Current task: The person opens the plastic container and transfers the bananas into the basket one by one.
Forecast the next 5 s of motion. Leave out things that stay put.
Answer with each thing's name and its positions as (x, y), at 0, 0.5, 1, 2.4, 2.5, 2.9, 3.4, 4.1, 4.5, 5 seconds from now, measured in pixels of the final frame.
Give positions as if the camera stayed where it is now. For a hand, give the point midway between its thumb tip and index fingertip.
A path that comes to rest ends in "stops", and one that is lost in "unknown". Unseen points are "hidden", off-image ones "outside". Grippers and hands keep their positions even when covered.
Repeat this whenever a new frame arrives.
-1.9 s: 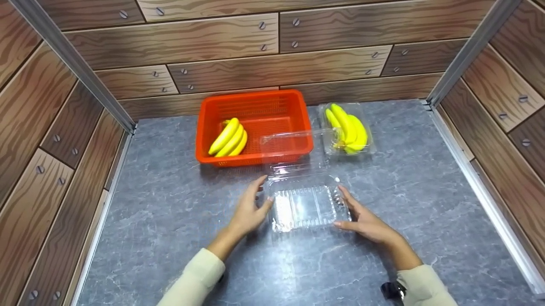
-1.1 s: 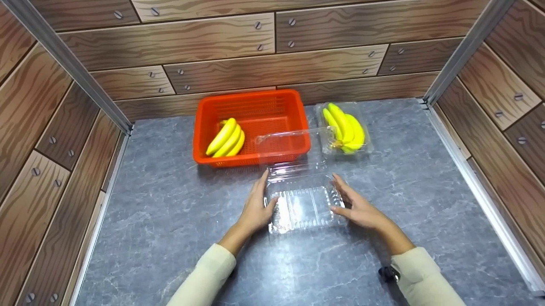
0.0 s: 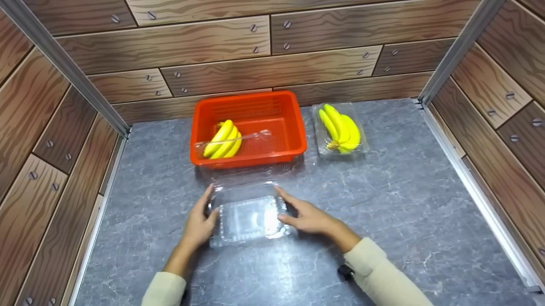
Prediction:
clear plastic clamshell container: (246, 201) (211, 202) (178, 201) (166, 198) (166, 197) (167, 189) (175, 180) (172, 168) (172, 163) (172, 162)
left hand: (225, 199) (191, 203) (163, 202) (150, 206) (149, 205) (148, 199) (149, 198) (152, 192) (150, 187) (151, 182)
right hand: (286, 203) (257, 212) (227, 216) (214, 215) (213, 214) (213, 210) (214, 201) (214, 183) stops

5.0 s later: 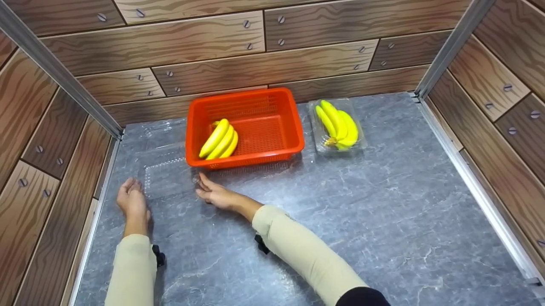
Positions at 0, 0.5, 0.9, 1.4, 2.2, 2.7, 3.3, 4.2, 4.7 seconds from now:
clear plastic clamshell container: (337, 128) (337, 128) (337, 128) (337, 128) (337, 128) (337, 128) (338, 131) (344, 151) (343, 158)
bunch of yellow bananas: (338, 124) (338, 124) (338, 124) (338, 124) (338, 124) (338, 124) (339, 127) (341, 148) (343, 156)
left hand: (146, 185) (138, 183) (157, 194) (235, 209) (271, 206) (274, 205) (294, 188) (316, 157) (317, 159)
right hand: (209, 185) (223, 200) (263, 212) (312, 203) (352, 144) (358, 141) (364, 143) (378, 154) (378, 158)

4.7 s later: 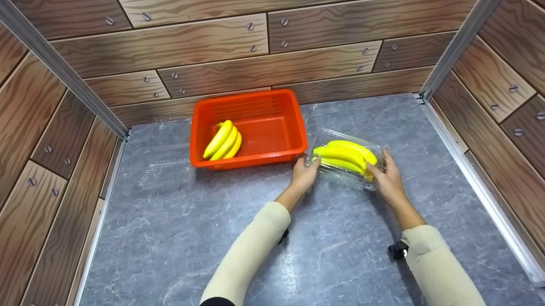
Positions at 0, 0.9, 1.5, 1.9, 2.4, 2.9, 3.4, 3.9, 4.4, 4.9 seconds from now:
clear plastic clamshell container: (346, 159) (343, 174) (319, 189) (306, 193) stops
bunch of yellow bananas: (346, 157) (342, 172) (318, 184) (306, 189) stops
left hand: (320, 161) (322, 177) (300, 194) (286, 200) (287, 199) (286, 199) (287, 199) (289, 193) (329, 200) (332, 200)
right hand: (381, 160) (379, 172) (353, 182) (339, 184) (343, 184) (343, 196) stops

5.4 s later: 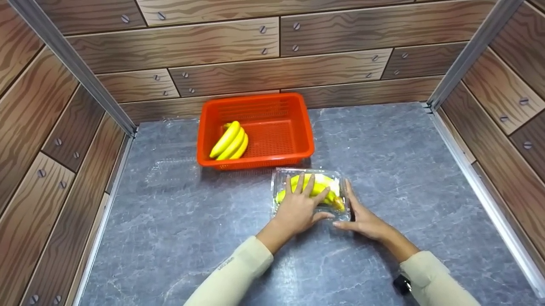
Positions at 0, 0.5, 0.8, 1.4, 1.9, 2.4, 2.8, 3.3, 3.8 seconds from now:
left hand: (338, 204) (338, 203) (339, 203) (338, 201) (339, 201) (340, 200) (339, 198) (332, 199) (316, 197)

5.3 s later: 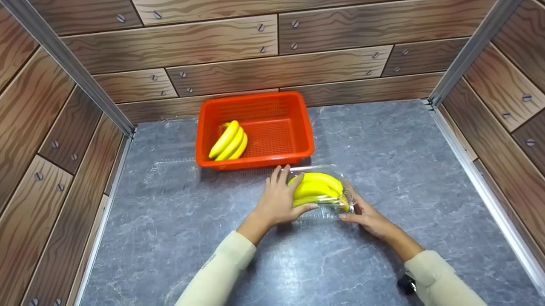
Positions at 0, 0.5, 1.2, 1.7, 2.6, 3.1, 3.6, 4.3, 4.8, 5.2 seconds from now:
bunch of yellow bananas: (314, 189) (314, 189) (314, 189) (314, 189) (314, 189) (314, 189) (314, 189) (314, 189) (314, 189) (312, 200)
left hand: (316, 192) (316, 189) (317, 186) (315, 193) (312, 183) (300, 154) (290, 143) (292, 151) (305, 179) (321, 200)

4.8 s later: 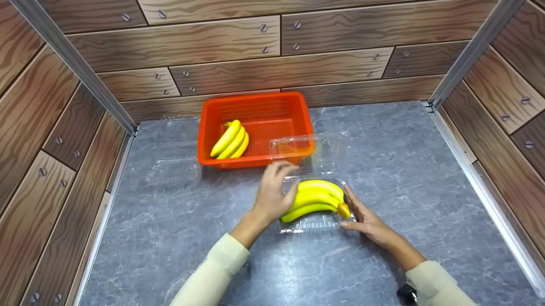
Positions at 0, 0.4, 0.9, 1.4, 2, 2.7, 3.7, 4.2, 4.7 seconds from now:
bunch of yellow bananas: (313, 198) (313, 197) (315, 197) (315, 198) (314, 198) (315, 198) (317, 195) (310, 190) (289, 181)
left hand: (306, 178) (321, 199) (323, 197) (323, 198) (323, 198) (323, 199) (325, 195) (313, 189) (293, 181)

